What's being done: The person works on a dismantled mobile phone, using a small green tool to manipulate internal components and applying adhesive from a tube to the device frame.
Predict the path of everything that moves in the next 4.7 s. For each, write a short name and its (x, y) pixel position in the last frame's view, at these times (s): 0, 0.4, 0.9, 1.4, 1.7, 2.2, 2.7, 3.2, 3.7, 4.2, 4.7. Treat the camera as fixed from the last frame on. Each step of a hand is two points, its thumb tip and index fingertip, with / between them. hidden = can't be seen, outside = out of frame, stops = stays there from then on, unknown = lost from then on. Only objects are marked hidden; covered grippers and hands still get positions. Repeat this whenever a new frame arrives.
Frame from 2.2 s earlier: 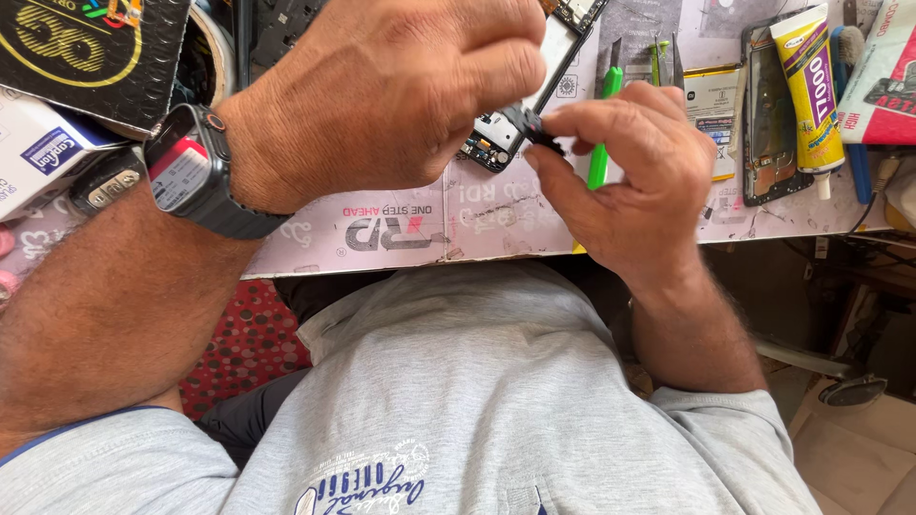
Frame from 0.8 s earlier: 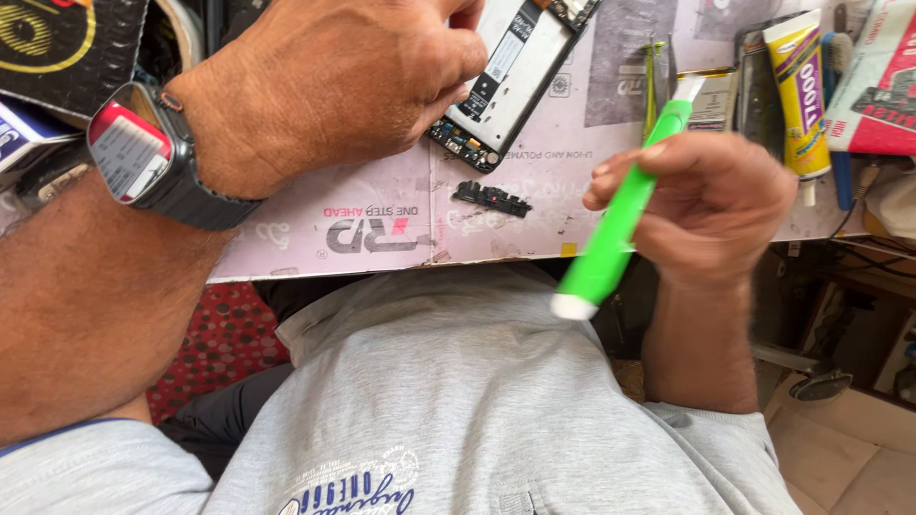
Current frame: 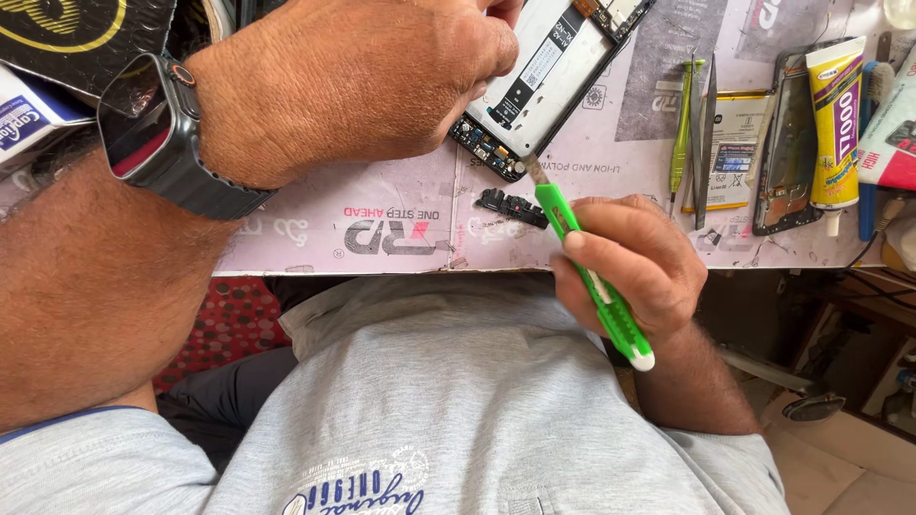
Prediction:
green utility knife: (590, 269) (593, 267) (575, 265) (542, 259) (545, 256) (539, 252) (535, 252) (533, 251) (635, 263) (743, 167) (743, 167)
left hand: (466, 71)/(488, 53) (460, 86)/(486, 66) (487, 99)/(484, 67) (481, 121)/(498, 53) (483, 120)/(503, 51) (480, 128)/(499, 56) (483, 126)/(504, 54) (488, 133)/(508, 55) (499, 140)/(506, 73) (504, 139)/(492, 118) (518, 137)/(501, 115)
right hand: (553, 244)/(568, 232) (559, 244)/(575, 235) (547, 244)/(564, 235) (516, 268)/(521, 251) (514, 260)/(520, 244) (511, 259)/(514, 246) (509, 253)/(508, 245) (507, 250)/(501, 247) (585, 235)/(613, 226) (650, 151)/(625, 138) (546, 167)/(563, 145)

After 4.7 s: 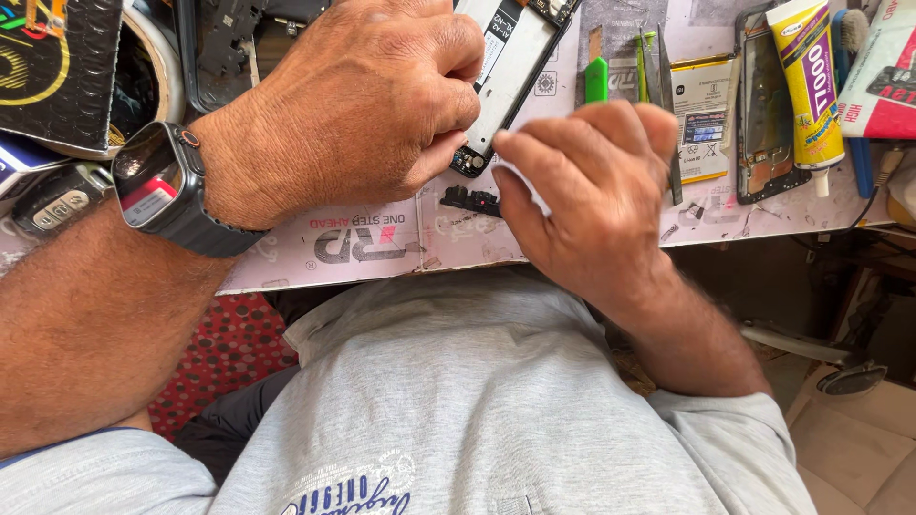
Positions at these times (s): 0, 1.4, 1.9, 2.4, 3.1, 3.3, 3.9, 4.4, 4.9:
small black plastic phone cover piece: (474, 202) (474, 202) (480, 203) (408, 182) stops
left hand: (462, 140)/(441, 122) (410, 43)/outside unknown
right hand: (494, 165)/(503, 141) (546, 131)/(553, 123) (488, 224)/(497, 194) (411, 207)/(430, 201) (492, 153)/(512, 153) (503, 146)/(523, 150) (508, 133)/(528, 135) (514, 145)/(533, 152) (514, 168)/(535, 177)

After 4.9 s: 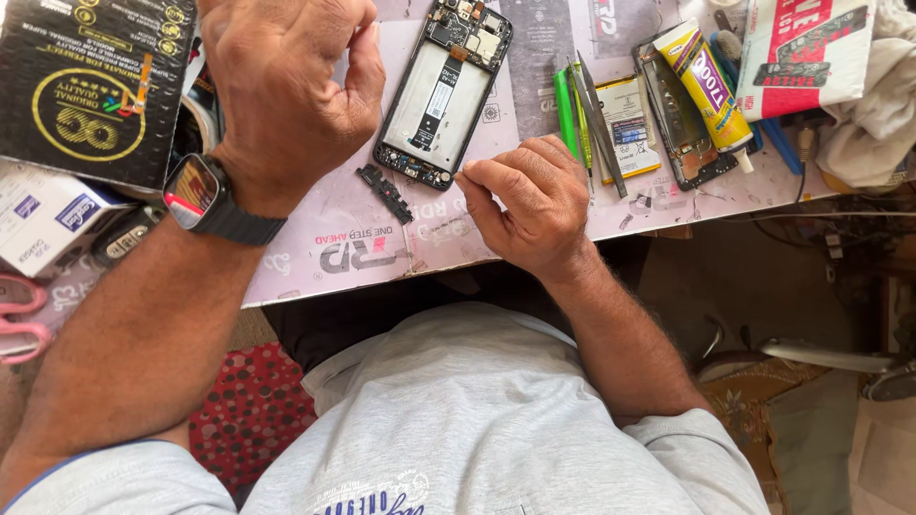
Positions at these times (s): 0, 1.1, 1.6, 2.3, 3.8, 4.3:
left hand: (342, 41)/(356, 40) (350, 43)/(365, 38) (364, 66)/(381, 54) (403, 95)/(394, 94) (397, 98)/(389, 99) (405, 92)/(392, 94)
right hand: (458, 171)/(471, 172) (456, 160)/(470, 164) (521, 134)/(530, 113) (475, 153)/(473, 129) (476, 144)/(474, 120) (497, 135)/(518, 93)

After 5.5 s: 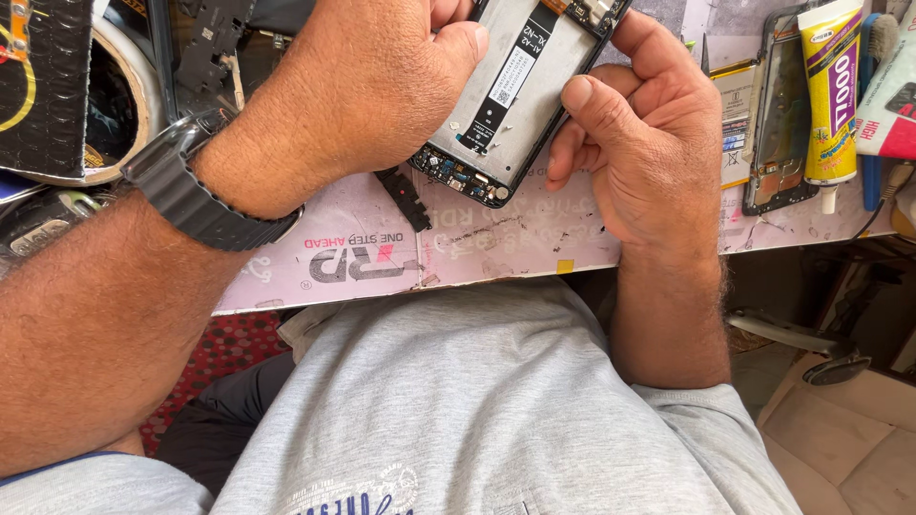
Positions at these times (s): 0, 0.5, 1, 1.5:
opened phone frame with circuit boards: (525, 76) (521, 78) (547, 87) (584, 137)
left hand: (471, 33)/(436, 41) (469, 39)/(448, 57) (490, 33)/(460, 47) (539, 72)/(556, 66)
right hand: (581, 81)/(578, 26) (573, 86)/(590, 10) (588, 74)/outside (592, 65)/(647, 10)

